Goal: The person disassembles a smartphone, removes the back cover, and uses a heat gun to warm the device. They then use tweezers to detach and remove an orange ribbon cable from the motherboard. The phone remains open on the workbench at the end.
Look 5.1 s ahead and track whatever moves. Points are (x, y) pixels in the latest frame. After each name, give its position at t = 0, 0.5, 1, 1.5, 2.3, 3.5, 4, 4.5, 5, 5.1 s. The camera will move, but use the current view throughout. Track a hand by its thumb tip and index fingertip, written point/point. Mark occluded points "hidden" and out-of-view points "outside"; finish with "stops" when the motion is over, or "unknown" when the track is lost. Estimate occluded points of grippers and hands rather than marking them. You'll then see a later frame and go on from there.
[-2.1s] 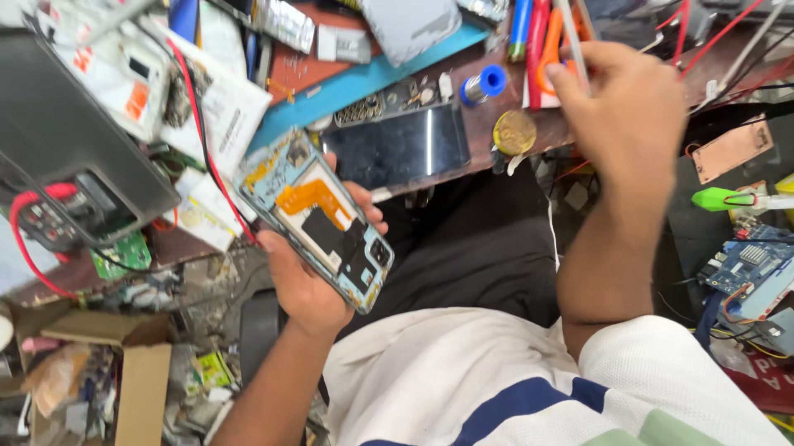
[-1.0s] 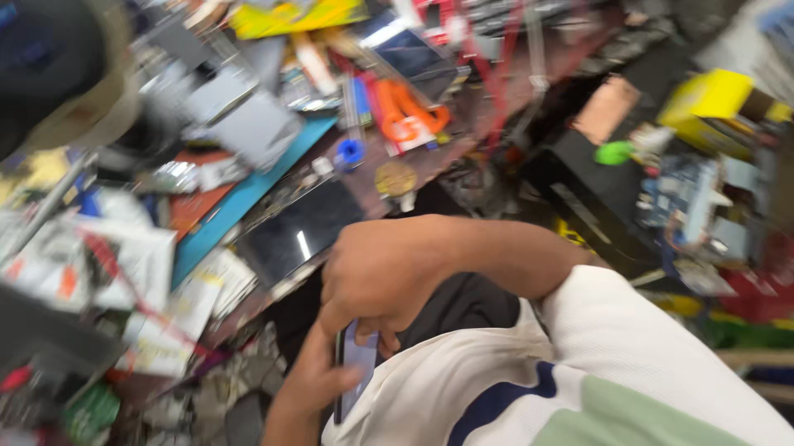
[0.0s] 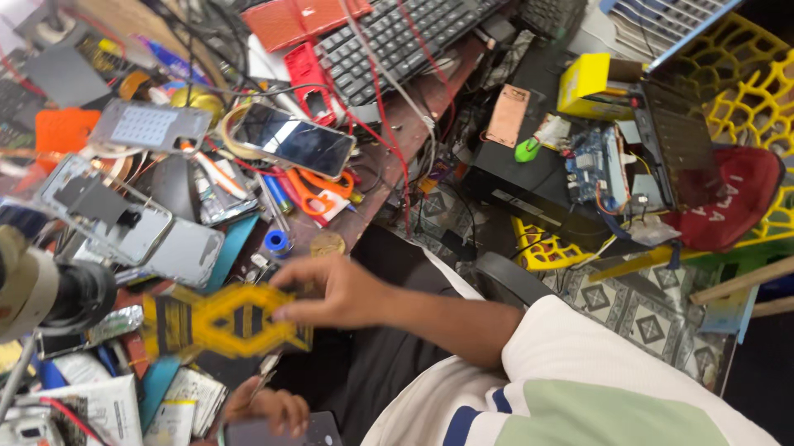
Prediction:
smartphone with exposed back: (283, 432) outside (320, 425) (320, 419) (326, 434) (322, 442) (319, 429) (301, 429) stops
yellow and green patterned card: (230, 321) (331, 391) (342, 257) (337, 338) (325, 366) (349, 369) (356, 367) (345, 369) (307, 382) (306, 380)
left hand: (217, 422)/(251, 354) (273, 394)/(318, 387) (230, 407)/(294, 374) (234, 413)/(285, 388) (232, 426)/(294, 409) (241, 436)/(295, 423) (246, 434)/(289, 414) (232, 434)/(276, 414) (231, 421)/(283, 406) (230, 421)/(284, 403)
right hand: (280, 318)/(266, 295) (318, 340)/(282, 349) (356, 286)/(353, 274) (356, 353)/(340, 322) (344, 391)/(342, 349) (383, 402)/(366, 347) (377, 382)/(363, 343) (356, 375)/(351, 350) (327, 386)/(324, 361) (325, 386)/(322, 361)

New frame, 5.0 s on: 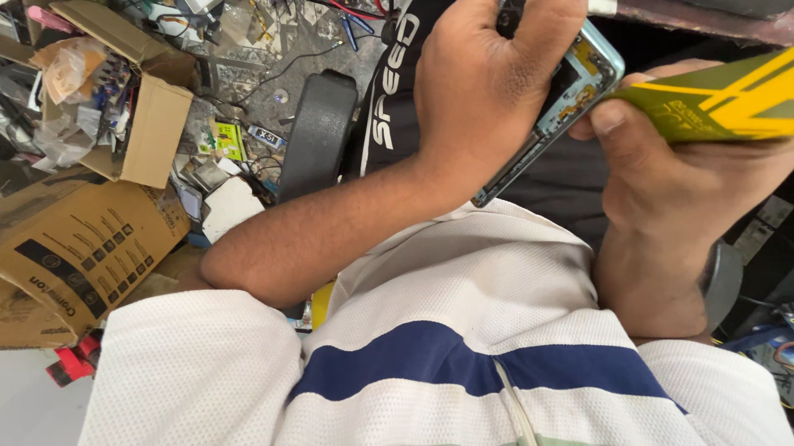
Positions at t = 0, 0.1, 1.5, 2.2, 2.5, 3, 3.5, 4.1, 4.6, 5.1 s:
smartphone with exposed back: (558, 105) (557, 106) (564, 85) (562, 105) (553, 129) (553, 125) (567, 106) (572, 118) (579, 131) (579, 132)
yellow and green patterned card: (717, 102) (720, 98) (720, 136) (715, 86) (715, 87) (719, 105) (718, 134) (721, 84) (732, 90) outside
left hand: outside/(546, 40) outside/(554, 40) outside/(525, 30) outside/(559, 57) outside/(576, 77) outside/(548, 72) outside/(537, 78) outside/(576, 54) (605, 51)/(622, 39) outside/(599, 65)
right hand: (606, 106)/(651, 82) (605, 103)/(645, 77) (603, 93)/(718, 114) (606, 121)/(648, 87) (611, 129)/(653, 77) (608, 109)/(637, 99) (606, 110)/(643, 107) (632, 117)/(651, 93) (629, 120)/(671, 74) (683, 163)/(680, 122)

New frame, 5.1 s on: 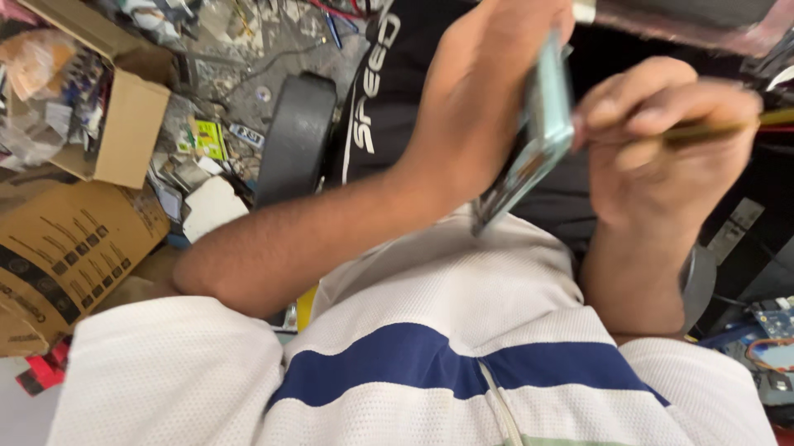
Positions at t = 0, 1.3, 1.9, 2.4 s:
smartphone with exposed back: (536, 136) (646, 28) (662, 7) outside
yellow and green patterned card: (732, 125) outside outside outside
left hand: outside/(555, 72) (538, 3)/outside outside outside
right hand: (629, 166)/(628, 128) (638, 119)/(756, 94) (662, 92)/(759, 56) (650, 64)/(698, 58)

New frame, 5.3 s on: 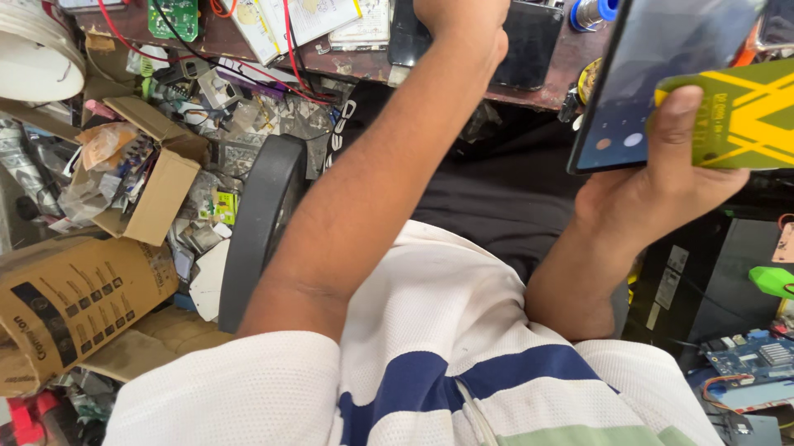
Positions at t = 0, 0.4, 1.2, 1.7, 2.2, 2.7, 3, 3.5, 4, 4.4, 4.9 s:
smartphone with exposed back: (664, 68) (503, 69) (371, 118) (393, 123) (368, 143) (393, 122) (396, 127) (433, 150) (425, 149) (419, 151) (453, 203)
yellow and green patterned card: (738, 118) (667, 68) (600, 153) (581, 153) (588, 159) (580, 159) (532, 161) (534, 165) (555, 188) (553, 178) (550, 162)
right hand: (677, 94)/(693, 90) (538, 110)/(563, 90) (567, 151)/(578, 137) (554, 149)/(564, 141) (559, 154)/(566, 152) (555, 150)/(560, 153) (479, 164)/(503, 152) (468, 161)/(526, 146) (482, 176)/(550, 165) (487, 171)/(538, 163) (509, 158)/(539, 158)

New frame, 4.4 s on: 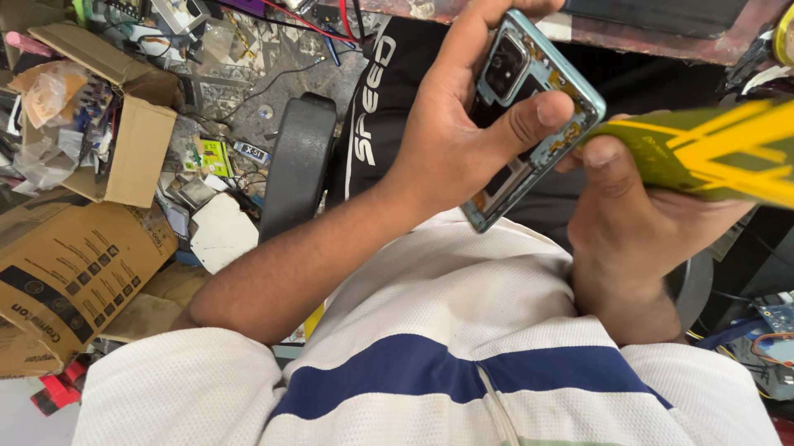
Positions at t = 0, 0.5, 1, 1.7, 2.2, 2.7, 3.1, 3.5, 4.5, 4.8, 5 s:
smartphone with exposed back: (527, 121) (559, 190) (516, 164) (516, 214) (508, 227) (527, 233) (518, 224) (540, 224) (572, 206) (580, 207) (580, 210)
yellow and green patterned card: (707, 151) (706, 127) (719, 228) (672, 227) (682, 248) (670, 189) (620, 235) (635, 187) (679, 178) (685, 173) (710, 167)
left hand: (555, 117)/(533, 24) (610, 234)/(574, 137) (558, 233)/(508, 97) (569, 284)/(578, 221) (544, 303)/(560, 256) (505, 258)/(508, 205) (491, 200)/(497, 194) (513, 189)/(526, 194) (570, 211)/(592, 175) (585, 205)/(600, 173) (588, 203)/(604, 173)
right hand: (600, 137)/(678, 124) (641, 121)/(679, 117) (611, 215)/(643, 193) (573, 255)/(605, 232) (571, 264)/(592, 251) (591, 250)/(607, 232) (559, 267)/(573, 243) (567, 247)/(584, 232) (589, 220)/(617, 187) (593, 209)/(618, 182) (604, 200)/(628, 182)

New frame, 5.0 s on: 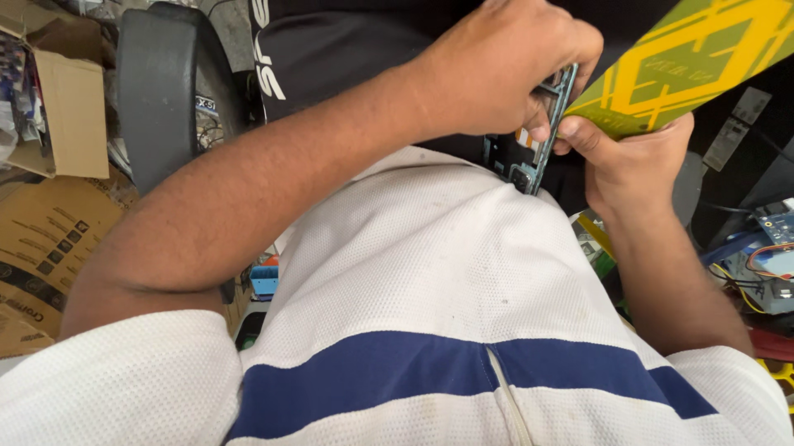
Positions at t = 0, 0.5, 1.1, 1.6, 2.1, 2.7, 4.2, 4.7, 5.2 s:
smartphone with exposed back: (538, 130) (562, 119) (572, 152) (612, 118) (481, 167) (427, 134) (448, 74) (459, 45) outside
yellow and green patterned card: (682, 62) (723, 39) (705, 55) outside (626, 87) (602, 115) hidden hidden hidden
left hand: (547, 121)/(561, 82) (579, 112)/(589, 39) (583, 147)/(610, 84) (607, 136)/(629, 77) (462, 165)/(477, 148) (483, 48)/(442, 71) outside/(470, 56) outside/(480, 5) outside
right hand: (565, 116)/(593, 92) (619, 76)/(638, 68) (629, 107)/(655, 74) (689, 122)/(728, 83) (530, 152)/(550, 130) (508, 152)/(531, 131) unknown

